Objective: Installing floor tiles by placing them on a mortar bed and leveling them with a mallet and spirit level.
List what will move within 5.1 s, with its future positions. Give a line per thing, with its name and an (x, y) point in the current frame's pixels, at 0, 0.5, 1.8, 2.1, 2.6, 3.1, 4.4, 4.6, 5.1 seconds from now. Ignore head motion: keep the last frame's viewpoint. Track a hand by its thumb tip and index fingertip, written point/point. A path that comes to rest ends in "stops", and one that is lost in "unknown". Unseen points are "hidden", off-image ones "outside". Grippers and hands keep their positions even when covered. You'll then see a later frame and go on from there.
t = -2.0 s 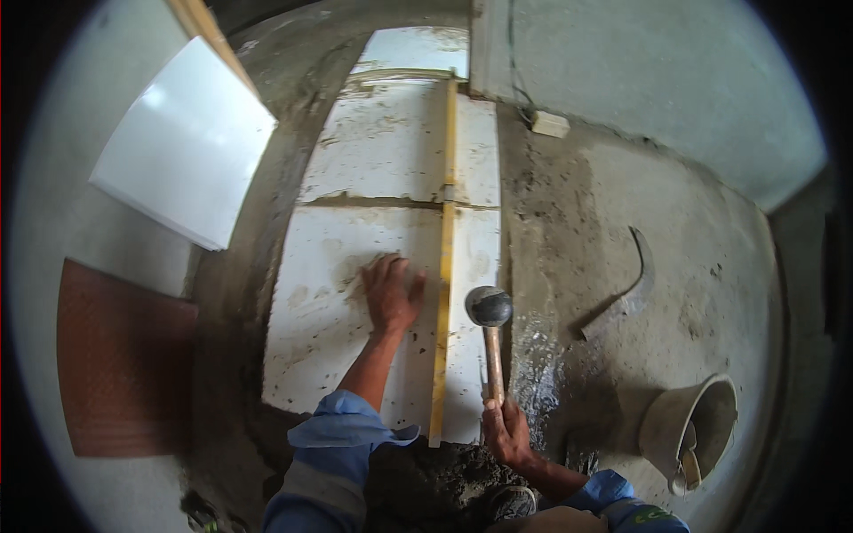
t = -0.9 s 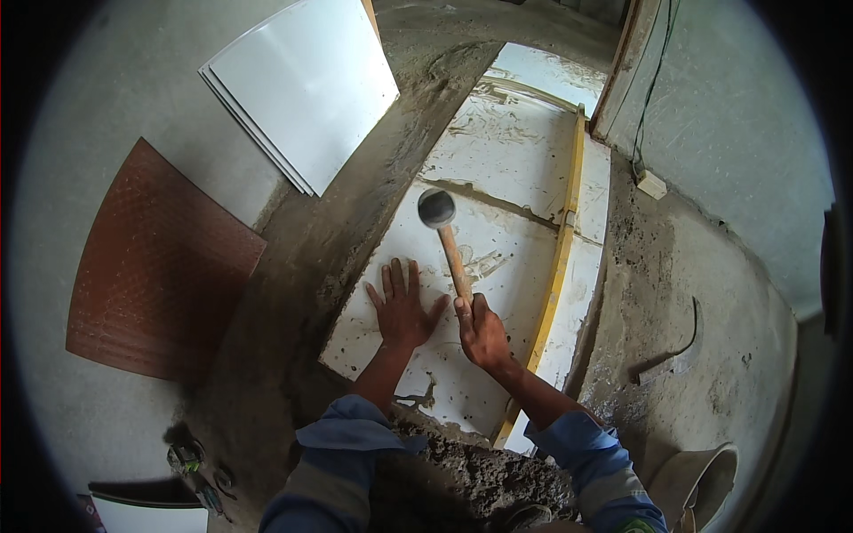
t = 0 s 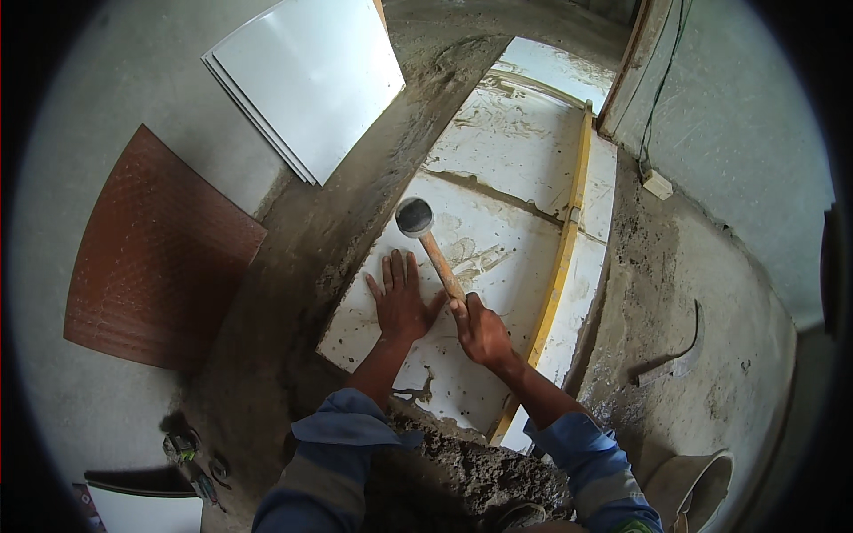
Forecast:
rubber mallet with wooden handle: (435, 252) (446, 253) (454, 273) (455, 291) (461, 296) (478, 294) (485, 274) (481, 241) (497, 254)
right hand: (454, 310)/(465, 309) (463, 314)/(467, 306) (465, 333)/(474, 338) (454, 354)/(460, 364) (450, 357)/(457, 365) (451, 366)/(458, 376) (467, 323)/(459, 342) (470, 302)/(460, 324) (481, 299)/(474, 320)

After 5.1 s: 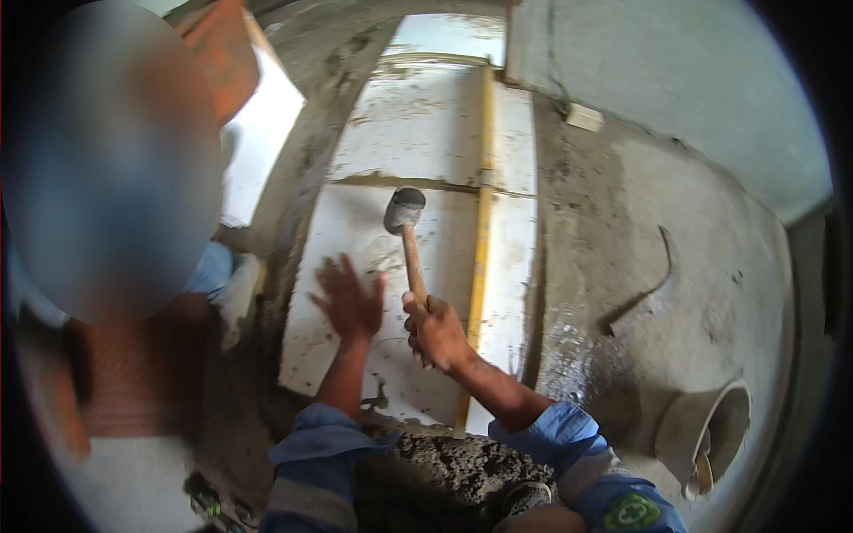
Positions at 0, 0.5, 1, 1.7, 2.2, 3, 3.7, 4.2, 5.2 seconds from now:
rubber mallet with wooden handle: (409, 244) (628, 245) (684, 277) (691, 279) stops
left hand: (382, 277)/(340, 256) (378, 279)/(340, 257) (368, 280)/(333, 258) (366, 295)/(331, 270) (369, 300)/(334, 272) stops
right hand: (406, 294)/(408, 315) (613, 291)/(617, 298) (666, 304)/(673, 304) (635, 232)/(646, 229) unknown

